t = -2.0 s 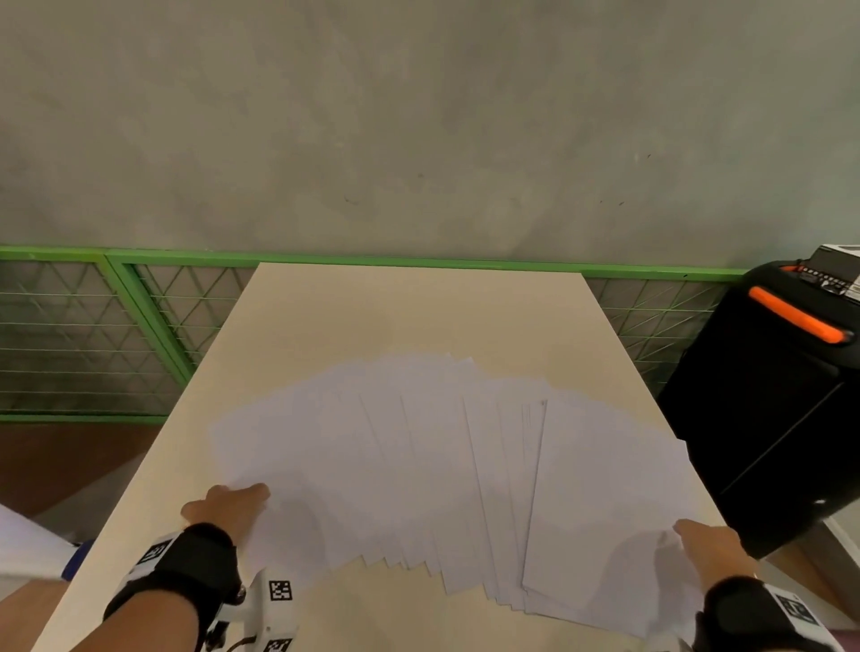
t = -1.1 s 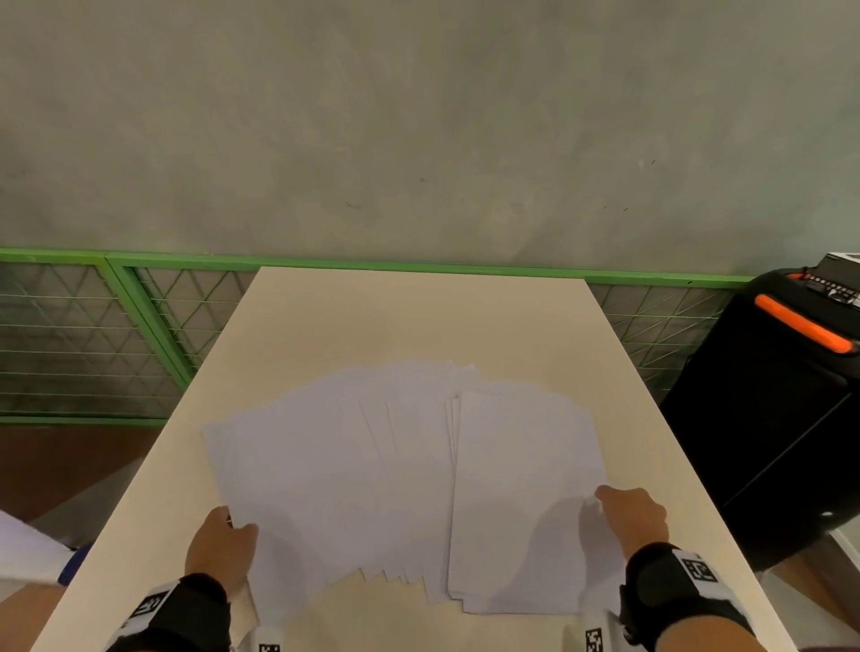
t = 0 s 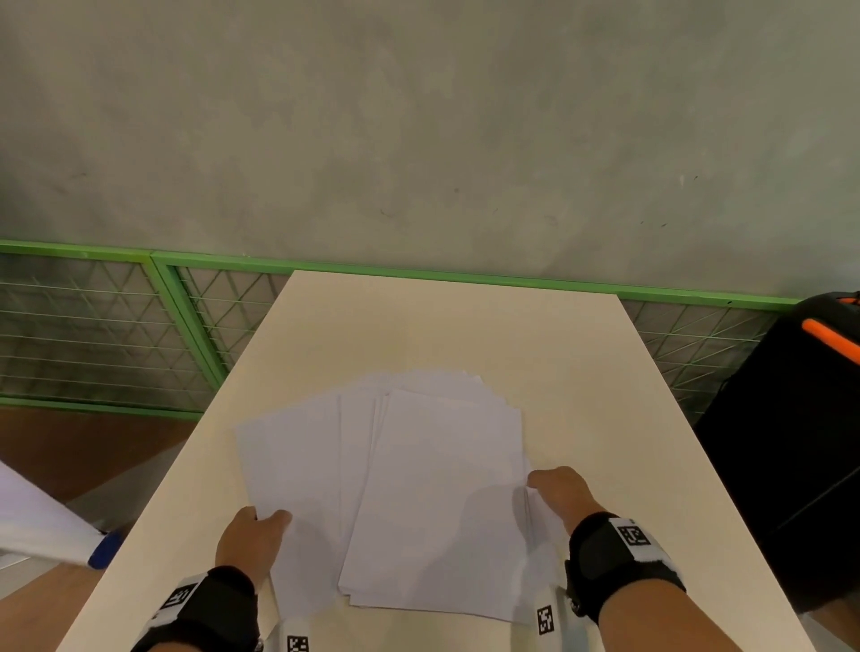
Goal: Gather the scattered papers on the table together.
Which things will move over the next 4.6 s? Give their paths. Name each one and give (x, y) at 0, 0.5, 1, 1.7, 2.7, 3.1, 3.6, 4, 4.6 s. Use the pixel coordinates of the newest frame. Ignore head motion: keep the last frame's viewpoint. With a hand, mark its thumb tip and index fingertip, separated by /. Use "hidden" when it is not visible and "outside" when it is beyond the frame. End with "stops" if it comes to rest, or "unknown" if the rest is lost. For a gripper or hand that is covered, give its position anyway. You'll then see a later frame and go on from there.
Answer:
stack of white paper sheets: (396, 493) (392, 496) (389, 496) (369, 501) (355, 506) (360, 507) (351, 512) (347, 511) (359, 515)
left hand: (286, 515)/(269, 518) (302, 509)/(265, 511) (295, 512)/(280, 505) (299, 516)/(267, 507) (311, 515)/(273, 516) (299, 526)/(262, 512) (299, 534)/(273, 523) (288, 541)/(277, 545) (306, 524)/(261, 518)
right hand: (532, 487)/(540, 494) (505, 478)/(515, 485) (487, 466)/(504, 460) (461, 476)/(456, 478) (424, 490)/(440, 472) (429, 485)/(440, 479) (417, 494)/(421, 493) (422, 499)/(427, 494) (411, 504)/(418, 499)

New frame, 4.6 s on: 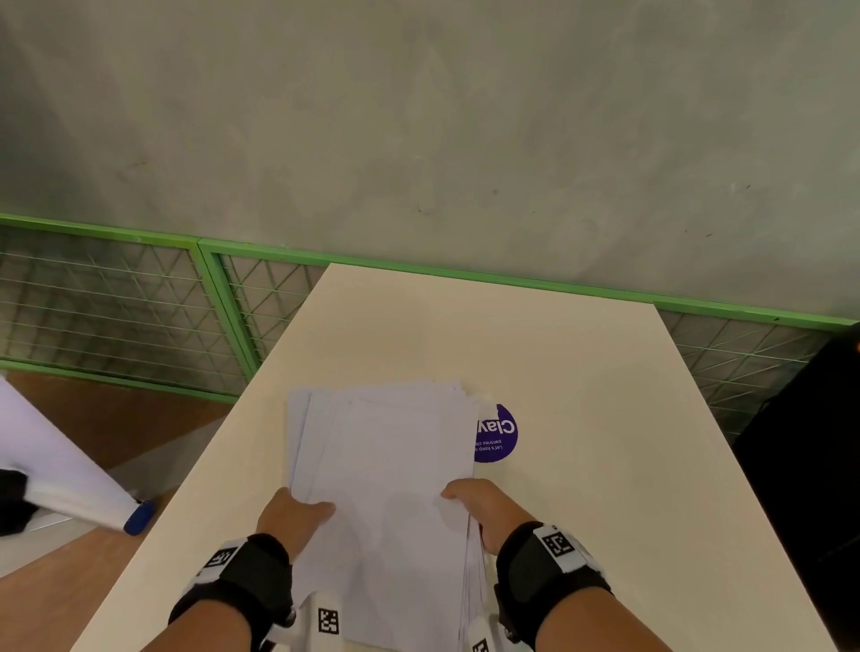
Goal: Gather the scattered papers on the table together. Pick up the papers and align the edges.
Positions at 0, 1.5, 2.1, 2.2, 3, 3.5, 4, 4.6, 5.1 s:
stack of white paper sheets: (384, 504) (456, 361) (484, 431) (482, 428) (484, 432) (487, 423) (492, 426) (492, 419) (498, 416)
left hand: (334, 508)/(291, 498) (391, 416)/(389, 405) (414, 422)/(402, 396) (415, 420)/(406, 393) (416, 411)/(409, 379) (428, 402)/(426, 385) (453, 432)/(440, 392) (448, 417)/(434, 388) (444, 397)/(436, 376)
right hand: (436, 498)/(442, 494) (544, 437)/(542, 415) (550, 446)/(562, 410) (548, 447)/(556, 411) (569, 425)/(570, 400) (548, 417)/(547, 409) (587, 428)/(547, 403) (570, 414)/(548, 393) (574, 407)/(562, 402)

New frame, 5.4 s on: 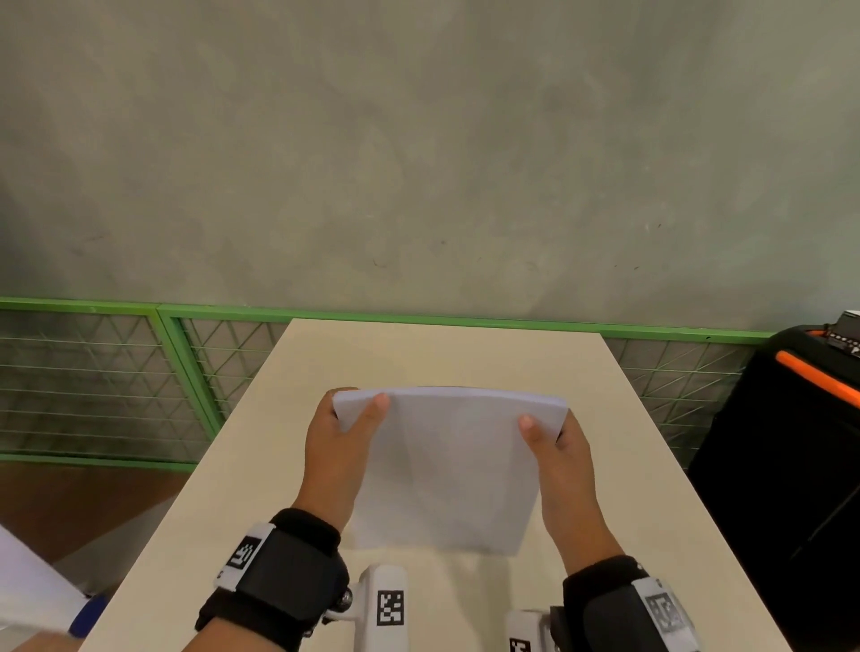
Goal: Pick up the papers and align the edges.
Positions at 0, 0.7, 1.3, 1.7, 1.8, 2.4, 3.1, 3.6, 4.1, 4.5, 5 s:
stack of white paper sheets: (445, 469) (446, 462) (444, 454) (445, 457) (447, 460) (444, 367) (460, 437) (450, 459) (450, 485) (444, 483) (443, 474)
left hand: (381, 393)/(374, 395) (364, 377)/(377, 395) (398, 433)/(389, 408) (390, 430)/(388, 415) (392, 428)/(388, 414) (377, 369)/(377, 337) (369, 409)/(365, 407) (367, 454)/(356, 428) (377, 461)/(370, 443) (364, 434)/(350, 429) (369, 463)/(361, 443)
right hand: (520, 417)/(519, 404) (515, 406)/(516, 393) (498, 441)/(505, 411) (507, 451)/(507, 428) (507, 455)/(508, 434) (537, 430)/(534, 398) (550, 450)/(553, 417) (540, 468)/(548, 446) (536, 482)/(541, 464) (537, 462)/(547, 443) (534, 477)/(532, 459)

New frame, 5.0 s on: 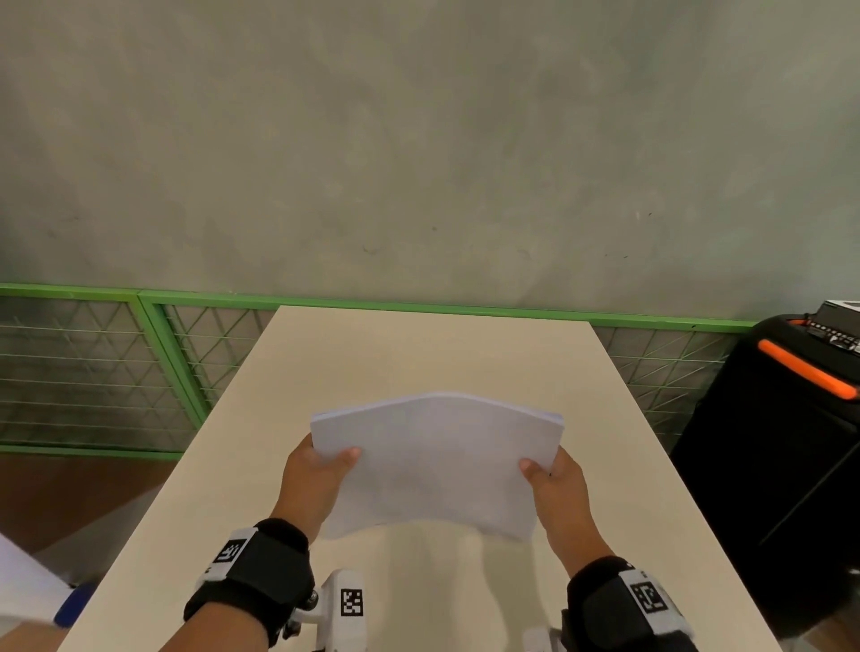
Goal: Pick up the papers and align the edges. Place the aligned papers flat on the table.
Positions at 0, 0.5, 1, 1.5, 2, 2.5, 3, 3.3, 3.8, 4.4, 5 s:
left hand: (360, 450)/(352, 430) (348, 404)/(342, 407) (323, 405)/(339, 414) (353, 443)/(347, 432) (340, 431)/(305, 378) (333, 427)/(337, 386) (327, 428)/(341, 400) (329, 429)/(344, 407) (356, 437)/(323, 396) (349, 489)/(349, 465) (339, 493)/(341, 483)
right hand: (524, 463)/(522, 446) (531, 424)/(530, 423) (532, 421)/(532, 429) (517, 444)/(522, 440) (541, 447)/(518, 397) (528, 450)/(519, 406) (526, 444)/(508, 412) (538, 430)/(544, 392) (529, 456)/(556, 426) (536, 506)/(528, 481) (529, 513)/(515, 500)

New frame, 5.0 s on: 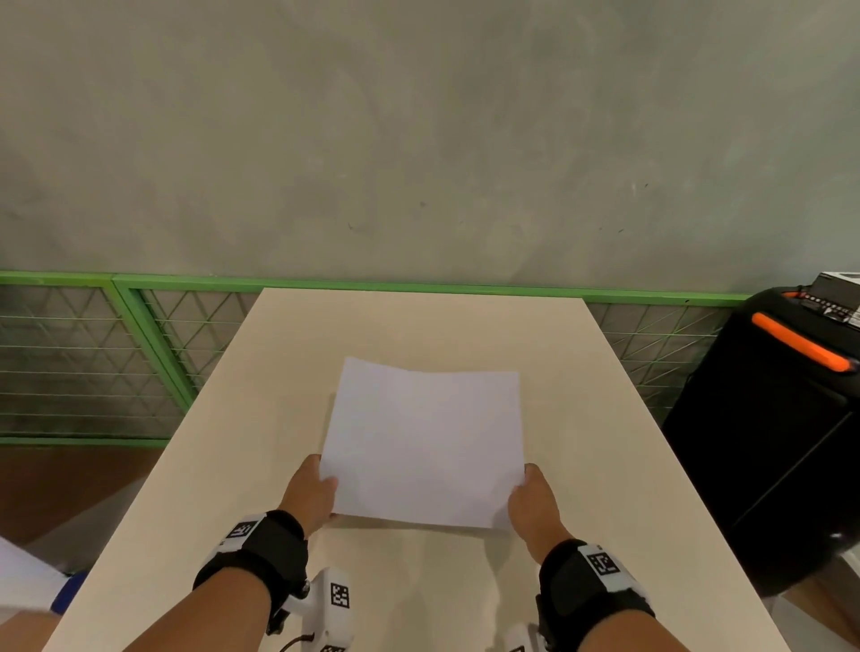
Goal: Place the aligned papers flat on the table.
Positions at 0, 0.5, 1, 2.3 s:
stack of white paper sheets: (425, 445) (419, 468) stops
left hand: (330, 481)/(332, 471) (331, 500)/(331, 469) (321, 506)/(320, 486) (308, 509)/(302, 508)
right hand: (524, 495)/(510, 482) (513, 498)/(516, 482) (514, 498)/(518, 486) (524, 539)/(520, 551)

